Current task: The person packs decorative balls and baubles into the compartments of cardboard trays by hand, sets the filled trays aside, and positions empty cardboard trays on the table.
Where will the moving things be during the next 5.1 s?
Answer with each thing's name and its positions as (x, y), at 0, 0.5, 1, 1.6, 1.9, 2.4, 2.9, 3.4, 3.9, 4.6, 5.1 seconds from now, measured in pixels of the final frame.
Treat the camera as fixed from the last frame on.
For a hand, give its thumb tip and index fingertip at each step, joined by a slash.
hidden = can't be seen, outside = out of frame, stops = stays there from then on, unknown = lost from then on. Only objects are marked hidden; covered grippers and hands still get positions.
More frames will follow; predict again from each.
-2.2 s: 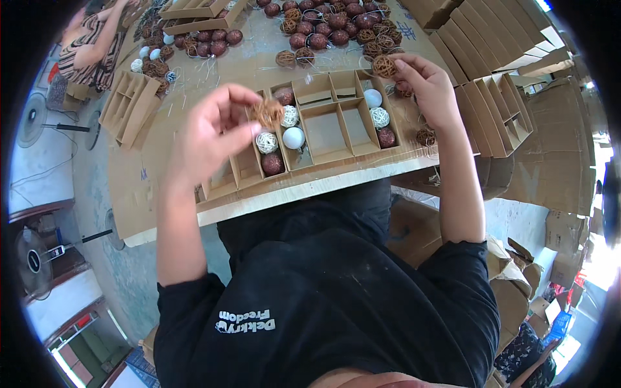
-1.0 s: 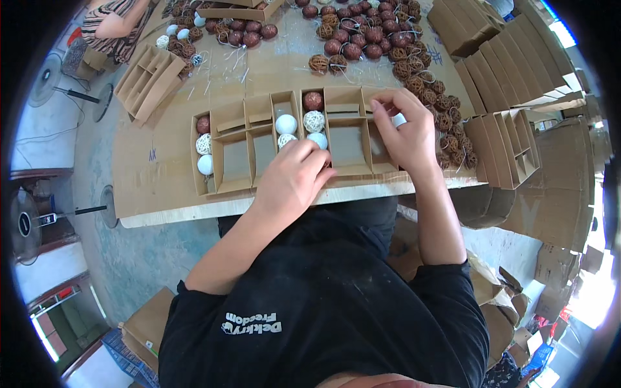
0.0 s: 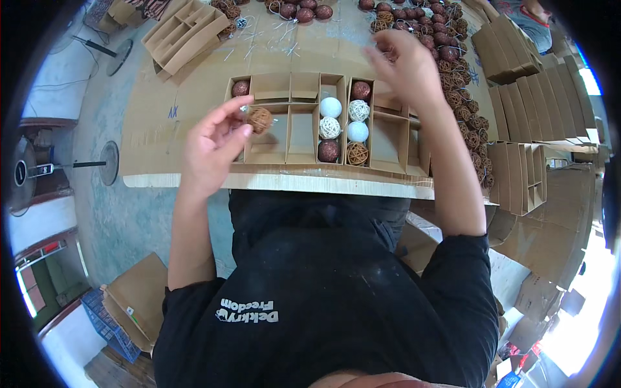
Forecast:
brown wicker ball: (259, 119) (218, 128) (211, 137) (233, 146) (242, 144) (231, 152) stops
brown wicker ball: (386, 47) (371, 50) (348, 58) (348, 78) (328, 86) stops
left hand: (247, 128)/(251, 101) (208, 134)/(205, 107) (210, 146)/(204, 127) (237, 154)/(234, 135) (242, 147)/(239, 134) (208, 144)/(202, 129) (244, 130)/(244, 113) (258, 99)/(264, 77) (285, 95)/(292, 66) (219, 98)/(240, 64) (99, 190)/(102, 136)
right hand: (364, 57)/(376, 43) (370, 54)/(380, 45) (353, 63)/(357, 47) (339, 82)/(340, 67) (365, 93)/(365, 73) (455, 140)/(457, 150) (436, 136)/(442, 147) (436, 138)/(441, 154) (429, 138)/(438, 154) (436, 138)/(443, 151) (443, 139)/(448, 145)

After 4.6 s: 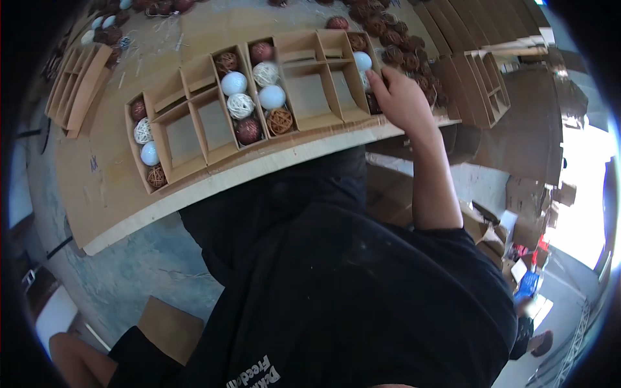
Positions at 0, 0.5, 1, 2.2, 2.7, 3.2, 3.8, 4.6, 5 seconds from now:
cardboard divider tray: (312, 82) (312, 82) (312, 82) (211, 92) (264, 33) outside outside stops
cardboard divider tray: (192, 118) (192, 118) (192, 118) (222, 144) (266, 94) outside outside stops
cardboard divider tray: (487, 87) (487, 87) (487, 87) (487, 87) (487, 87) (487, 87) (487, 87) (494, 99) (275, 114)
brown wicker ball: (279, 121) (279, 121) (279, 121) (162, 148) (194, 90) hidden hidden hidden hidden
brown wicker ball: (357, 43) (357, 43) (357, 43) (263, 41) outside hidden hidden hidden hidden
left hand: (96, 142)/(103, 93) (52, 298)/(28, 249) unknown
right hand: (368, 71)/(381, 83) (377, 70)/(385, 75) (371, 64)/(375, 65) (273, 67)/(279, 77) (343, 23)/(318, 28) outside outside (520, 152)/(525, 139) (326, 76)/(291, 68)

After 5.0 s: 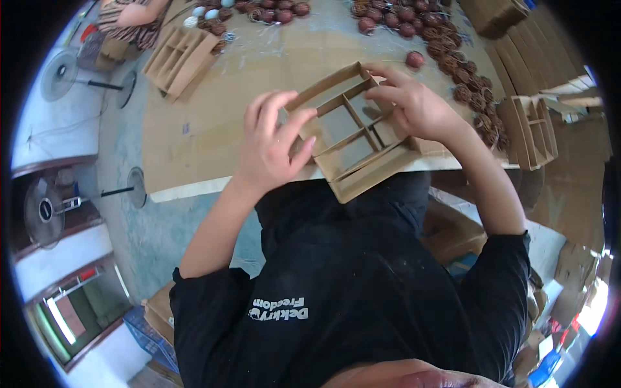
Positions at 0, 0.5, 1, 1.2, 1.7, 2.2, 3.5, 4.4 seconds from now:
cardboard divider tray: (353, 131) (333, 119) (327, 123) (341, 116) (348, 113) stops
dark red bauble: (414, 59) (414, 59) (414, 59) (411, 61) (409, 58) (407, 51) (394, 126) (398, 148)
dark red bauble: hidden hidden hidden hidden hidden hidden (296, 102) (305, 87)
left hand: (306, 138)/(308, 118) (337, 174)/(336, 157) (356, 159)/(347, 153) (366, 166)/(361, 140) (243, 22)/(241, 18) (192, 19)/(185, 17) (291, 115)/(291, 95) (306, 99)/(304, 76)
right hand: (399, 106)/(370, 95) (372, 93)/(348, 88) (351, 76)/(332, 63) (413, 68)/(407, 45) (406, 68)/(415, 49) (413, 67)/(425, 50) (405, 141)/(392, 112) (401, 161)/(397, 142)

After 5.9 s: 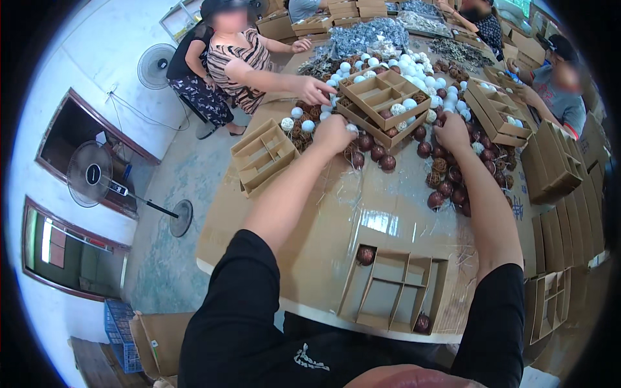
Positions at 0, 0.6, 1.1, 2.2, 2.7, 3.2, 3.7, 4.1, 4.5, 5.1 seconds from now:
white wicker ball: (351, 129) (358, 128) (364, 128) (363, 270) stops
white wicker ball: hidden hidden (453, 124) (428, 308) (426, 304) (430, 304) (430, 304) (430, 304) (433, 300) (430, 305)
left hand: (356, 134)/(347, 129) (354, 137)/(342, 126) (366, 131)/(356, 122) (356, 263)/(364, 249) (360, 269)/(364, 251) (362, 271)/(363, 256) stops
right hand: (436, 126)/(443, 119) (434, 138)/(442, 135) (441, 129)/(447, 120) (440, 300)/(444, 293) (435, 291)/(437, 280) (450, 269)/(455, 262) (446, 254)/(451, 249) (441, 254)/(444, 248) (439, 294)/(445, 288) (432, 296)/(438, 288)

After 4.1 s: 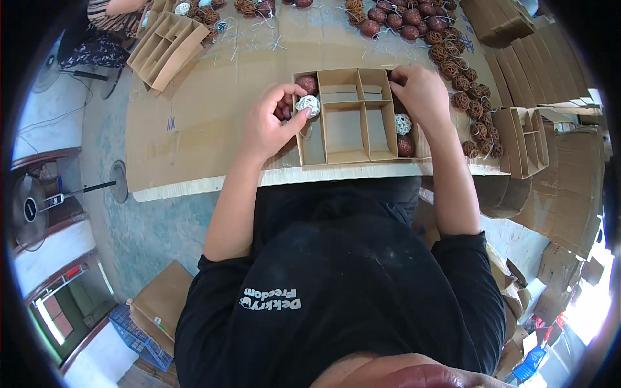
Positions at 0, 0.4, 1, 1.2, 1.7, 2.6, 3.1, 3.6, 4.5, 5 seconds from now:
smooth white ball: hidden hidden hidden hidden hidden hidden outside (320, 22) (306, 121) (307, 131)
smooth white ball: hidden hidden hidden hidden hidden hidden outside (331, 53) (401, 108) (398, 105)
left hand: (307, 112)/(302, 96) (304, 109)/(300, 95) (307, 114)/(296, 99) (308, 118)/(298, 99) (300, 104)/(290, 84) outside outside (324, 65)/(327, 23) (300, 136)/(297, 123) (306, 145)/(302, 127)
right hand: (391, 81)/(393, 76) (404, 119)/(409, 115) (397, 124)/(400, 116) (387, 159)/(403, 118) (388, 161)/(404, 107) (421, 140)/(423, 131) (415, 131)/(418, 125) (371, 76)/(381, 64) (405, 113)/(393, 92) (402, 95)/(402, 86)

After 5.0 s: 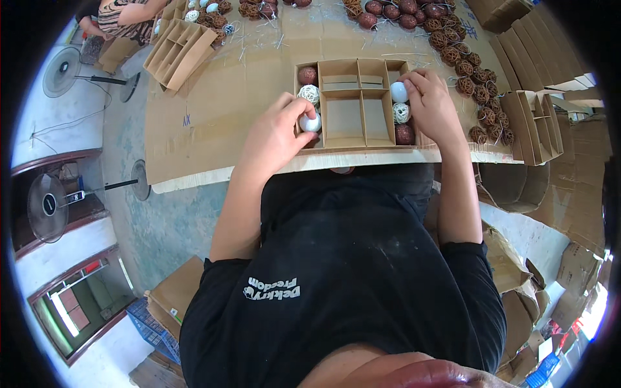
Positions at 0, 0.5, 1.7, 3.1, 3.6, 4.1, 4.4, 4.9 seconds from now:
white wicker ball: hidden hidden outside (322, 90) (397, 45) (368, 28) stops
white wicker ball: hidden hidden outside (317, 104) (279, 82) (326, 13) stops
brown wicker ball: hidden hidden hidden hidden hidden (464, 70) (463, 70) (448, 57)
left hand: (312, 136)/(307, 118) (310, 130)/(310, 116) outside (336, 111)/(333, 67) (303, 87)/(292, 63) (307, 34)/(303, 22) (346, 3)/outside (348, 11)/outside
right hand: (404, 83)/(404, 75) (401, 85)/(401, 80) (430, 104)/(430, 93) (391, 71)/(389, 53) (411, 42)/(418, 37) (466, 42)/(465, 42) (463, 69)/(475, 68) (441, 65)/(450, 51)

